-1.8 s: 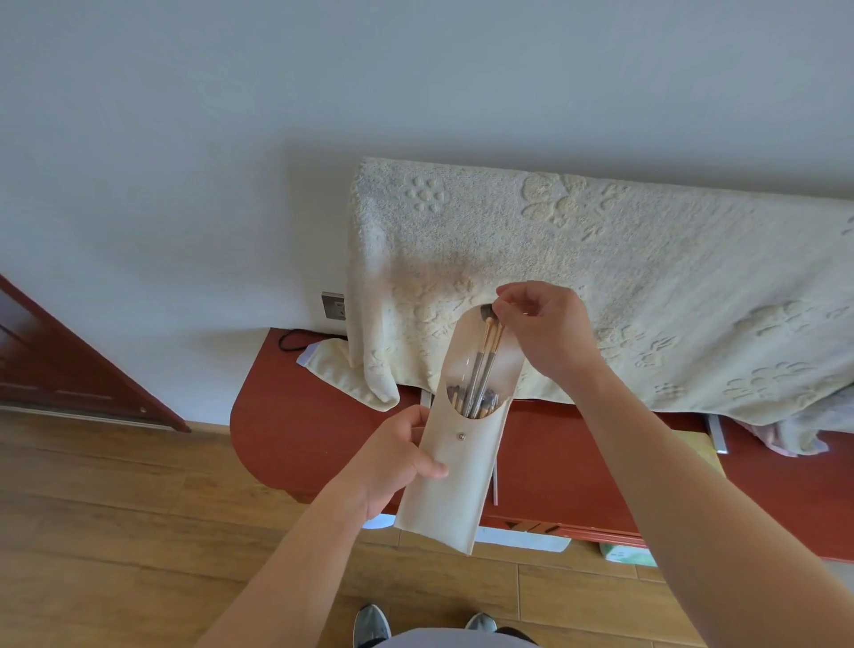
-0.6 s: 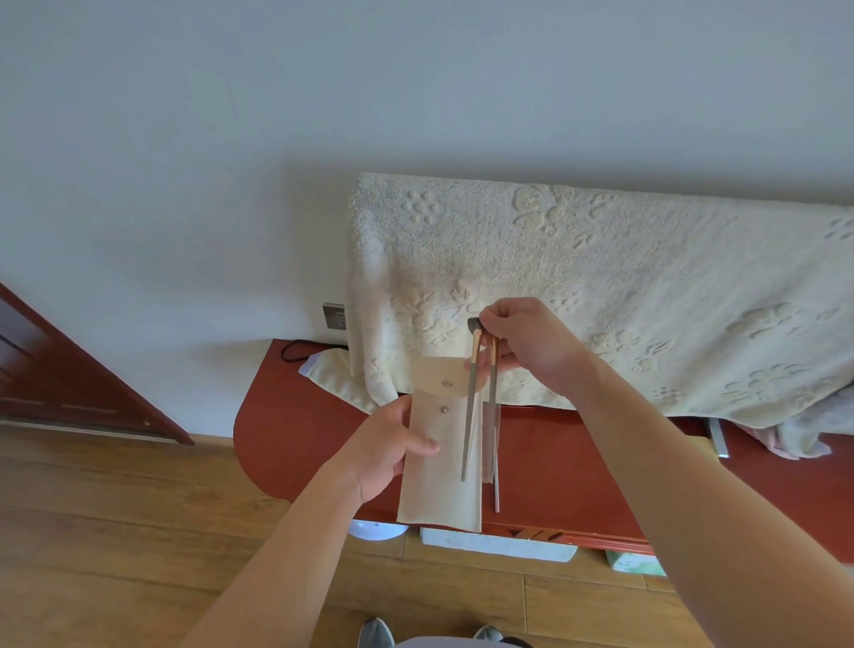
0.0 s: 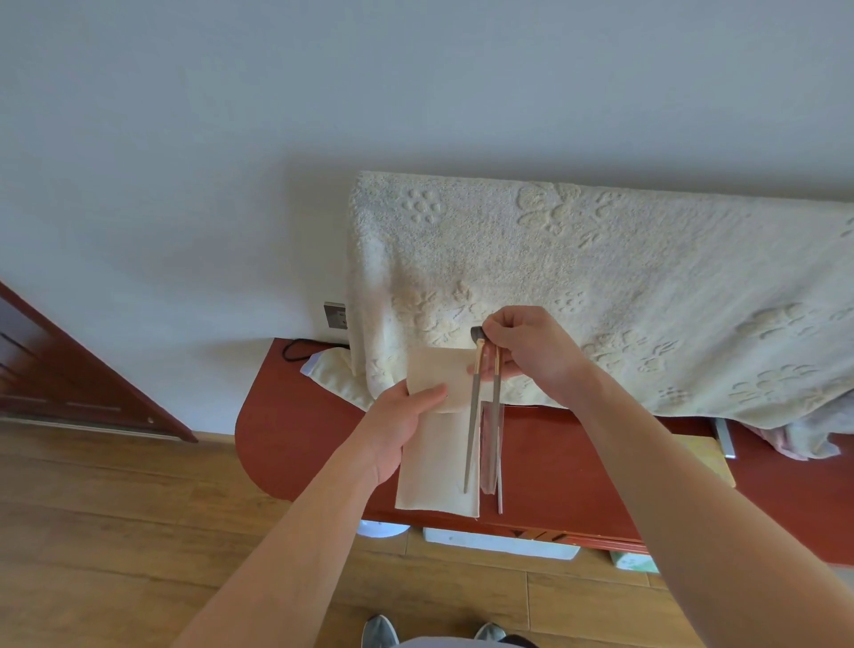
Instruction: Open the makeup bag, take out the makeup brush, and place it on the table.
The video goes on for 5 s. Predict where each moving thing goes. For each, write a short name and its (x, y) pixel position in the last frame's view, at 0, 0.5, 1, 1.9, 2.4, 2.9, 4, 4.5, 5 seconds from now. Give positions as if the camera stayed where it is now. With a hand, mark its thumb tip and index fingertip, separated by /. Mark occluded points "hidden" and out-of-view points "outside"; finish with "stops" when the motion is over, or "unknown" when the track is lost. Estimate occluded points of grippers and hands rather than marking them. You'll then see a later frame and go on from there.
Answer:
cream makeup pouch: (439, 430) (449, 424) (466, 440) (444, 454) (416, 455) (412, 450) (409, 451) stops
makeup brushes in clear sleeves: (484, 408) (504, 423) (529, 437) (531, 455) (536, 466) (527, 464) (529, 462) (535, 457) (527, 464)
left hand: (449, 389)/(450, 384) (457, 393)/(452, 385) (461, 413)/(463, 410) (445, 432)/(444, 427) (413, 438)/(413, 435) (406, 433)/(406, 431) (406, 430)/(384, 412) (427, 429)/(411, 409) (476, 456)/(463, 448)
right hand: (487, 327)/(482, 342) (507, 356)/(503, 370) (524, 376)/(518, 390) (525, 394)/(520, 408) (535, 422)/(532, 433) (530, 424)/(528, 430) (532, 426)/(536, 416) (526, 426)/(530, 413) (516, 444)/(516, 433)

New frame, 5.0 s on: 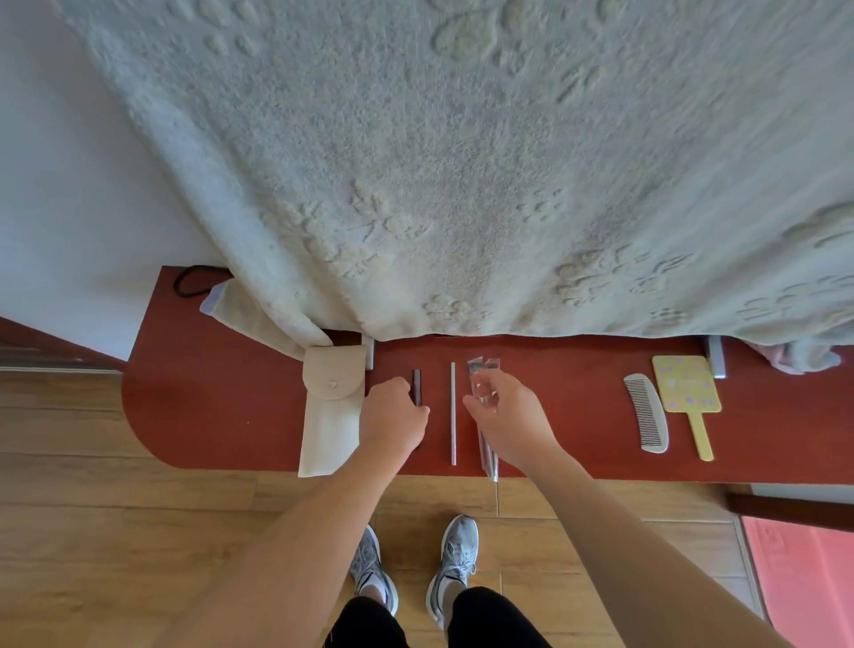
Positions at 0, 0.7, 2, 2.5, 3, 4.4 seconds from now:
dark makeup pencil: (416, 395) (407, 401) (360, 473) (331, 446) (330, 433) (422, 411)
short dark pencil cap: hidden hidden (419, 370) (389, 401) (381, 411) hidden
left hand: (425, 402)/(410, 393) (416, 397)/(410, 382) (367, 466)/(372, 474) (339, 439)/(344, 441) (338, 425)/(339, 426) (431, 409)/(425, 423)
right hand: (469, 392)/(472, 376) (421, 359)/(423, 349) (423, 360)/(414, 370) (385, 393)/(391, 385) (377, 407)/(384, 393) (486, 416)/(489, 407)

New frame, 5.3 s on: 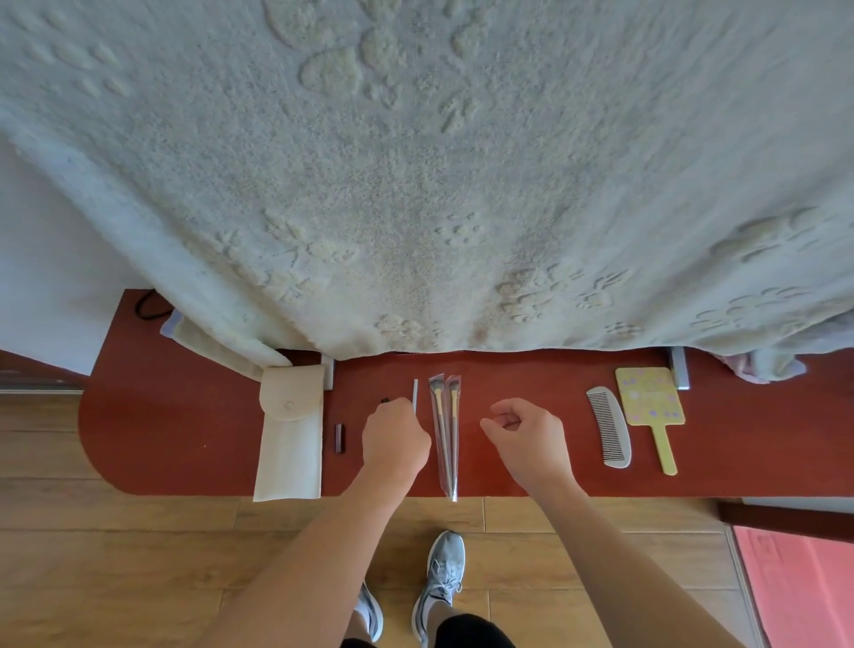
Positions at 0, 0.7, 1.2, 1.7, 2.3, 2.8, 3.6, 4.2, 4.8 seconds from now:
thin silver makeup pencil: (415, 401) (343, 458) (195, 522) (185, 522) (189, 489) (196, 467) (257, 458) (401, 447) (408, 442)
small silver pencil cap: hidden hidden hidden hidden (350, 385) (341, 397) (342, 405) stops
left hand: (411, 424)/(415, 421) (393, 426)/(393, 405) (339, 454)/(339, 441) (315, 468)/(320, 456) (286, 457)/(288, 445) (277, 451)/(280, 440) (307, 439)/(308, 428) (411, 428)/(406, 427) (419, 429)/(408, 415)
right hand: (487, 418)/(491, 408) (411, 368)/(417, 355) (332, 398)/(330, 388) (318, 404)/(318, 397) (342, 394)/(345, 382) (338, 397)/(339, 393) (357, 385)/(365, 374) (464, 426)/(461, 418) (488, 428)/(486, 417)

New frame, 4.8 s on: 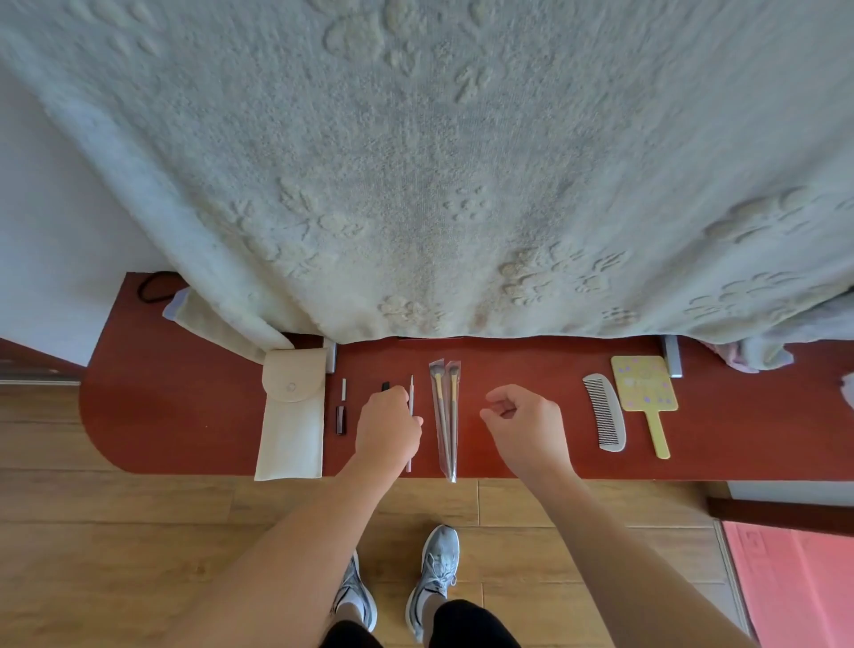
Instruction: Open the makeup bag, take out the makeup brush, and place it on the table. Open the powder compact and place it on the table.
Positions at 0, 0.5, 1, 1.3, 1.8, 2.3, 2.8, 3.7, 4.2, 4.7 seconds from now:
left hand: (420, 411)/(408, 398) (411, 383)/(397, 363) (403, 380)/(395, 336) (383, 393)/(383, 362) (435, 465)/(443, 411) outside/(701, 631) outside outside outside outside
right hand: (488, 408)/(486, 398) (488, 403)/(491, 392) (478, 402)/(502, 377) (489, 442)/(509, 423) (599, 581)/(598, 538) outside outside outside outside outside

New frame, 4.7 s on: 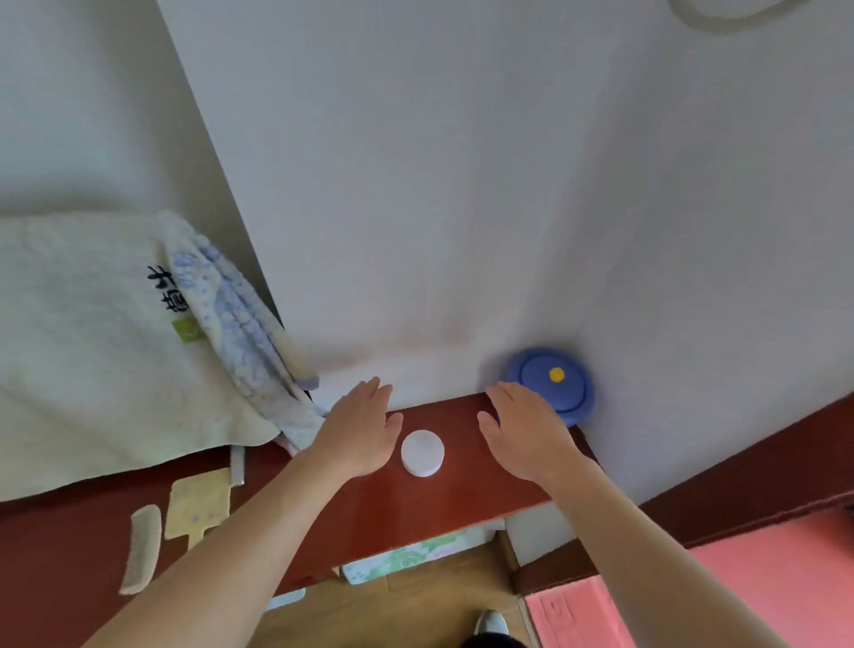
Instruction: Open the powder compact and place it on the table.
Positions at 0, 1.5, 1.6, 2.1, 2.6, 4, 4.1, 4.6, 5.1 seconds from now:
left hand: (398, 407)/(387, 380) (427, 478)/(393, 428) (428, 477)/(394, 427) (427, 476)/(396, 430) (426, 477)/(398, 433) (427, 471)/(390, 428) (430, 470)/(390, 428) (426, 473)/(388, 428) (423, 477)/(394, 434)
right hand: (484, 409)/(490, 386) (422, 471)/(417, 423) (423, 471)/(418, 422) (426, 473)/(419, 423) (427, 474)/(422, 424) (409, 457)/(419, 427) (407, 457)/(419, 427) (401, 438)/(430, 436) (397, 424)/(431, 432)

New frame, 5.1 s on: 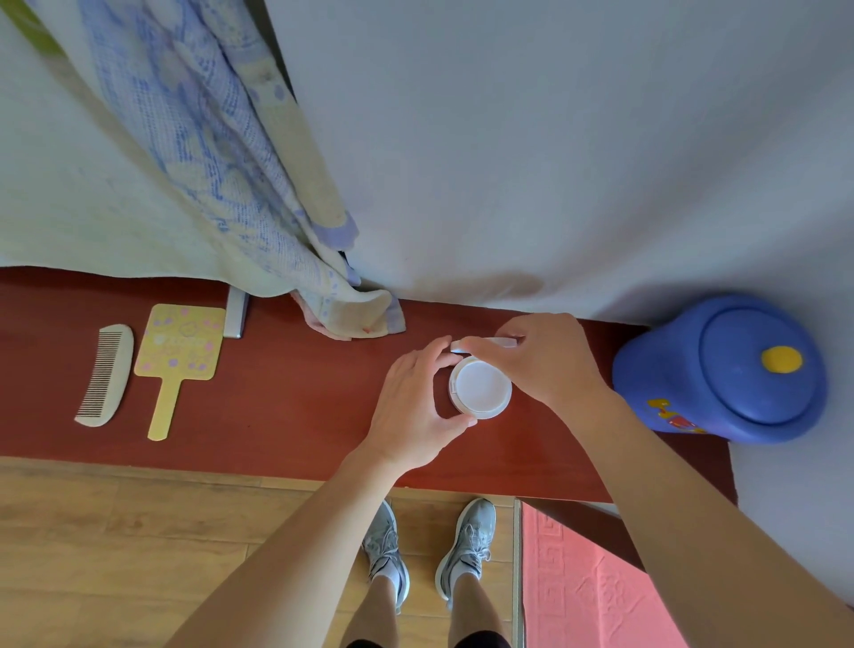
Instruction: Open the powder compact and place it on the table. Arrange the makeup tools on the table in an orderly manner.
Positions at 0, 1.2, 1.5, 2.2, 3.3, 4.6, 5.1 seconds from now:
left hand: (476, 415)/(453, 343) (469, 415)/(449, 342) (467, 422)/(436, 331) (438, 417)/(404, 328) outside/(325, 504) unknown
right hand: (463, 338)/(509, 361) (486, 321)/(491, 336) (494, 328)/(506, 324) (511, 382)/(557, 311) outside/(637, 506) unknown

